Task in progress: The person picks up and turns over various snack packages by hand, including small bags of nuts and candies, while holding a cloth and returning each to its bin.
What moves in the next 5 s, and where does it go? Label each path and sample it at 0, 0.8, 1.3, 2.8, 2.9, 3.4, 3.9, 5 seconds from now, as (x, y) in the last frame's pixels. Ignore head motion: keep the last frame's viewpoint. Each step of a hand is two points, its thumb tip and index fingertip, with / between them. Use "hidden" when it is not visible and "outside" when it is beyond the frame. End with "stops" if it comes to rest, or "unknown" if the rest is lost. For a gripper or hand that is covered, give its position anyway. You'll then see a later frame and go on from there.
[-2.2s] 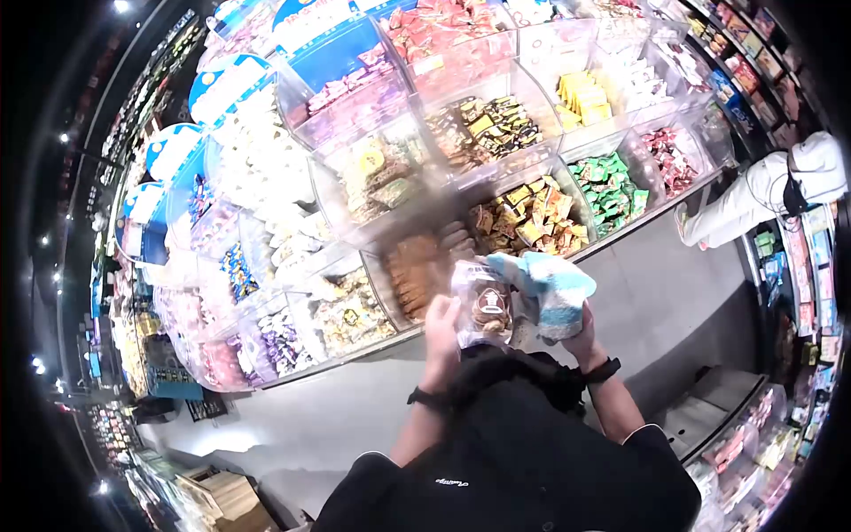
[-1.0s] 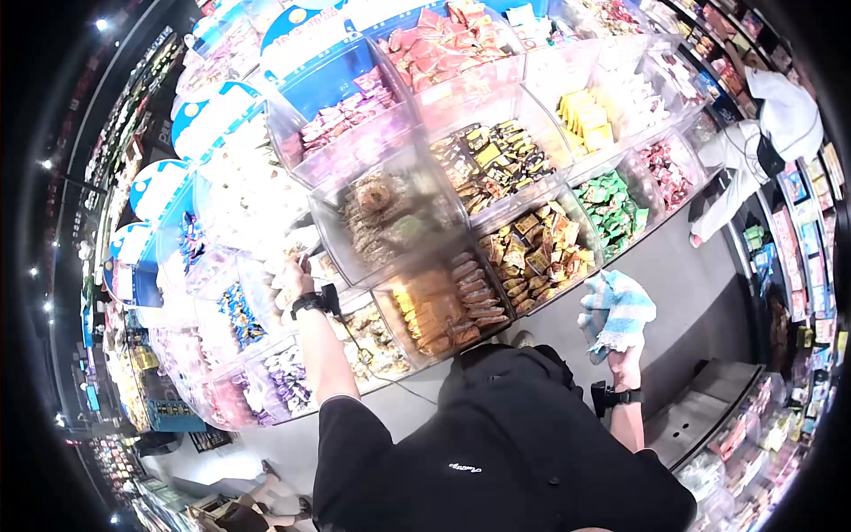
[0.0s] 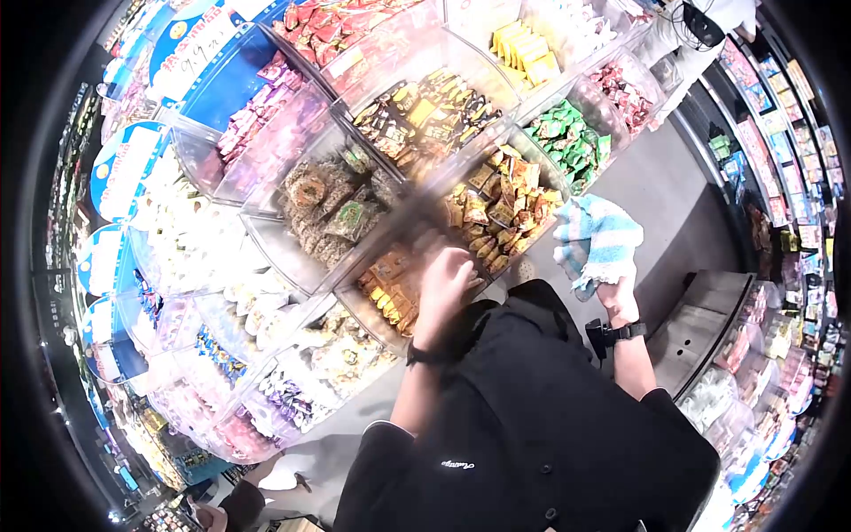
blue and white striped cloth: (597, 242) (647, 197) (622, 191) (626, 200) (628, 198) (629, 175) (655, 176) (614, 194)
small yellow-brown snack packet: hidden (503, 199) (601, 205) (599, 210) (600, 208) (611, 198) (634, 198) (543, 210)
left hand: (468, 262)/(465, 254) (511, 194)/(504, 199) (608, 216)/(597, 220) (611, 209)/(608, 211) (608, 207)/(609, 204) (617, 211)/(601, 208) (641, 200)/(618, 177) (597, 188)/(604, 179)
right hand: (621, 250)/(609, 240) (656, 196)/(638, 184) (631, 236)/(634, 191) (633, 241)/(635, 209) (635, 240)/(636, 208) (636, 209)/(636, 182) (658, 207)/(654, 176) (626, 213)/(609, 192)

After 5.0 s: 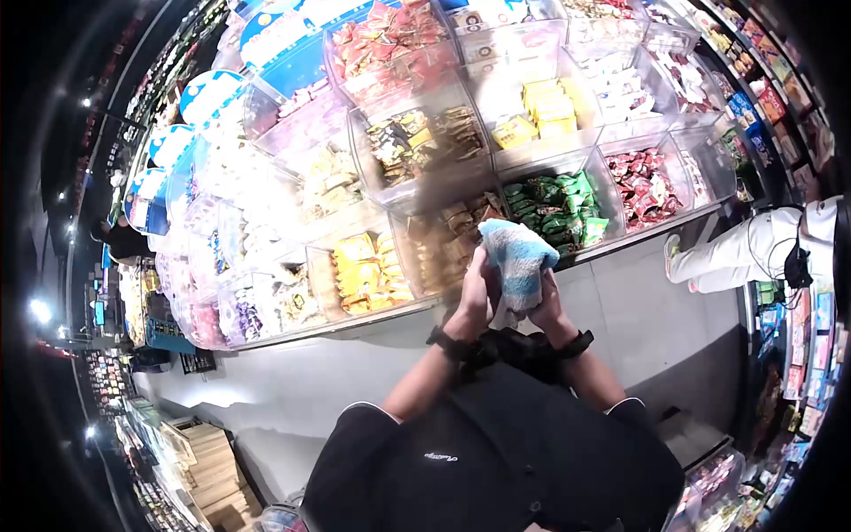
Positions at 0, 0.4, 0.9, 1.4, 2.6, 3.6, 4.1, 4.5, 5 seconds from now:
blue and white striped cloth: (519, 261) (573, 254) (583, 272) (493, 258) (346, 292) (303, 286) (268, 303) (295, 287) (295, 288)
small yellow-brown snack packet: (462, 252) (450, 249) (444, 242) hidden hidden hidden hidden hidden hidden
clear bag of nuts: (294, 298) (294, 298) (294, 298) hidden (269, 288) (265, 286) (258, 285) (271, 289) (274, 284)
left hand: (487, 244)/(508, 241) (452, 246)/(452, 242) (453, 238)/(447, 237) (313, 296)/(313, 290) (272, 294)/(272, 283) (261, 278)/(275, 276) (265, 280)/(280, 265) stops
right hand: (521, 284)/(518, 258) (566, 283)/(579, 259) (606, 283)/(593, 272) (524, 272)/(512, 253) (348, 312)/(353, 296) (309, 296)/(308, 279) (268, 315)/(272, 291) (296, 300)/(296, 282) (293, 301)/(297, 285)

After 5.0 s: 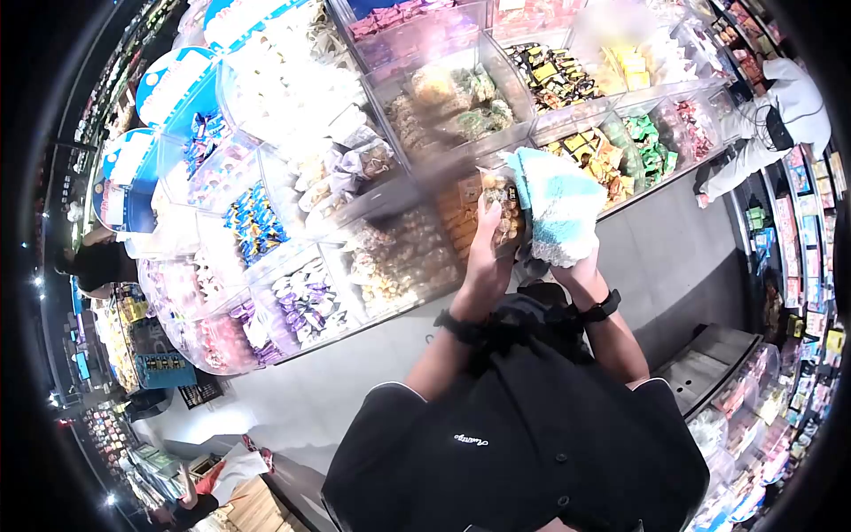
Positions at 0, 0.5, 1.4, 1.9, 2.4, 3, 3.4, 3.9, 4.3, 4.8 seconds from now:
blue and white striped cloth: (556, 205) (550, 206) (568, 220) (527, 229) (609, 234) (608, 238) (559, 249) (530, 288) (548, 312) (546, 305)
clear bag of nuts: (501, 209) (497, 215) (481, 222) (493, 238) (397, 266) (408, 259) (413, 254) stops
white snack bag with clear window: hidden hidden hidden hidden hidden hidden (348, 135) (338, 142) (342, 128) (313, 133)
left hand: (491, 204)/(510, 184) (487, 223)/(497, 190) (482, 235)/(479, 212) (499, 227)/(495, 206) (412, 260)/(401, 256) (413, 259)/(410, 257) (378, 245)/(373, 238) (345, 137)/(338, 129) (345, 133)/(339, 119) (306, 145)/(292, 147)
right hand: (566, 222)/(543, 205) (541, 236)/(541, 210) (573, 232)/(561, 211) (546, 238)/(524, 215) (614, 245)/(615, 229) (613, 246)/(613, 235) (568, 266)/(577, 241) (540, 312)/(547, 294) (549, 336)/(557, 319) (549, 333)/(556, 315)

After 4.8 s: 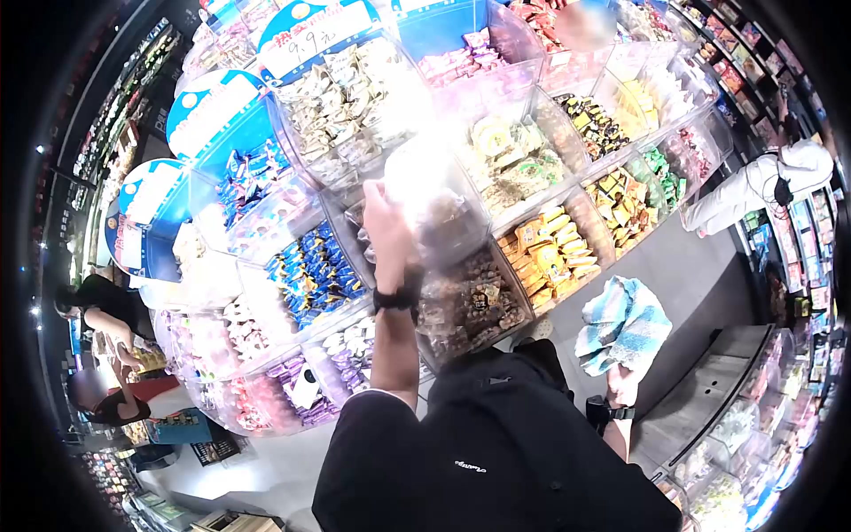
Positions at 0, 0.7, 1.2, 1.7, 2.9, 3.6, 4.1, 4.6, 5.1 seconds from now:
blue and white striped cloth: (622, 327) (540, 312) (579, 290) (550, 298) (532, 287) (592, 292) (603, 302) (598, 317) (612, 373)
white snack bag with clear window: (415, 180) (511, 277) (524, 275) (523, 291) (493, 244) (421, 186) (413, 202) (413, 210) hidden
left hand: (412, 191)/(394, 192) (521, 302)/(509, 274) (524, 316)/(504, 274) (519, 312)/(511, 273) (498, 288)/(452, 255) (419, 186)/(412, 180) (426, 224)/(429, 214) (407, 365)/(394, 351) (411, 353)/(402, 346)
right hand: (630, 349)/(630, 334) (547, 328)/(546, 291) (568, 296)/(564, 273) (556, 298)/(550, 271) (517, 305)/(525, 276) (584, 317)/(605, 299) (594, 325)/(618, 308) (607, 329)/(612, 309) (610, 397)/(621, 375)

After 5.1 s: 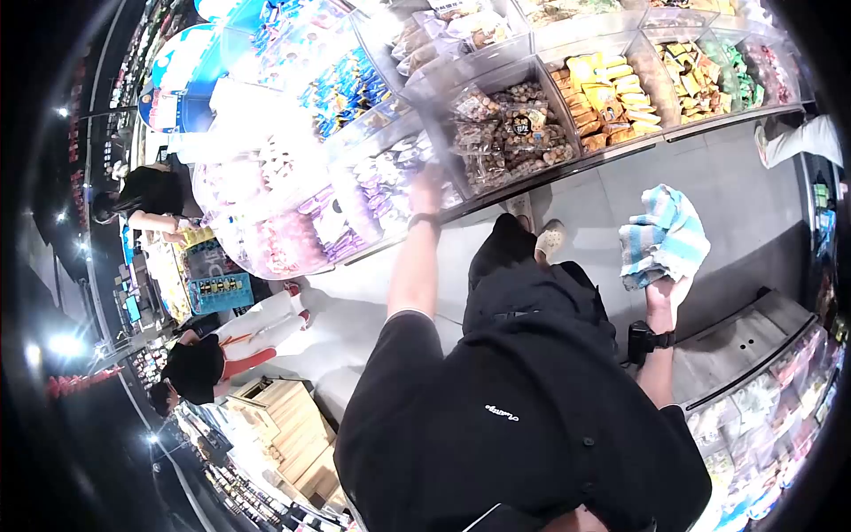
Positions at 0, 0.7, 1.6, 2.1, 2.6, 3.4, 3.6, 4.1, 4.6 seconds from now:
blue and white striped cloth: (664, 238) (580, 213) (409, 202) (386, 174) (425, 184) (569, 229) (609, 244) (683, 284) (701, 278)
small purple and white candy packet: (423, 170) (389, 196) (377, 168) (359, 166) (372, 169) (411, 168) (414, 165) hidden hidden
left hand: (442, 177)/(434, 169) (376, 198)/(379, 198) (364, 172)/(384, 151) (357, 176)/(363, 150) (377, 189)/(371, 164) (423, 173)/(414, 169) (429, 168)/(411, 162) (487, 155)/(475, 132) (604, 141)/(601, 129)
right hand: (656, 267)/(673, 247) (577, 240)/(575, 214) (402, 218)/(403, 199) (381, 184)/(384, 164) (446, 186)/(439, 167) (598, 248)/(585, 230) (636, 264)/(625, 246) (699, 303)/(693, 284) (718, 301)/(711, 283)

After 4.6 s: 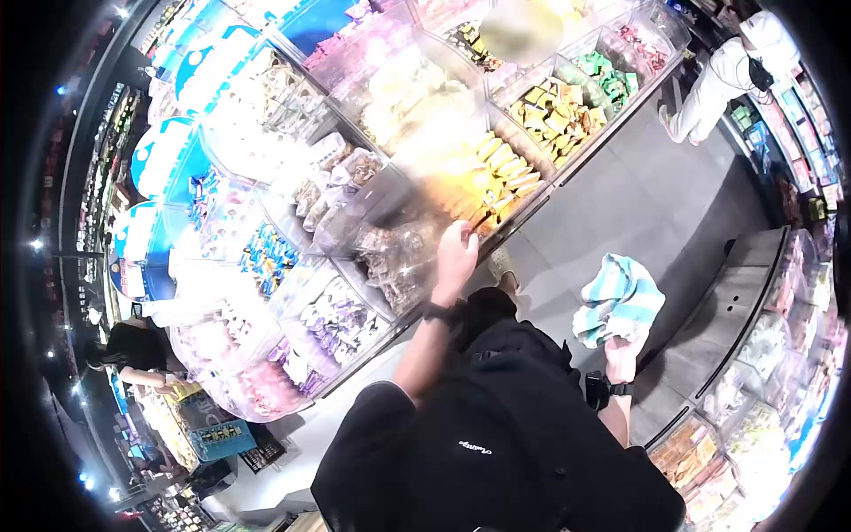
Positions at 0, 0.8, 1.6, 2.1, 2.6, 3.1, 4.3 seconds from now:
blue and white striped cloth: (618, 302) (627, 194) (487, 119) (522, 92) (541, 116) (521, 117) (667, 128)
orange snack packet: hidden (461, 154) (438, 74) (470, 68) (476, 94) (494, 86) (471, 166)
left hand: (473, 235)/(468, 225) (493, 177)/(478, 170) (449, 115)/(467, 99) (491, 115)/(464, 90) (483, 129)/(457, 119) (500, 127)/(494, 119) (480, 189)/(460, 191)
right hand: (645, 313)/(632, 301) (654, 205)/(640, 195) (500, 135)/(487, 112) (525, 119)/(523, 101) (558, 122)/(540, 116) (538, 113)/(519, 114) (681, 125)/(671, 123)

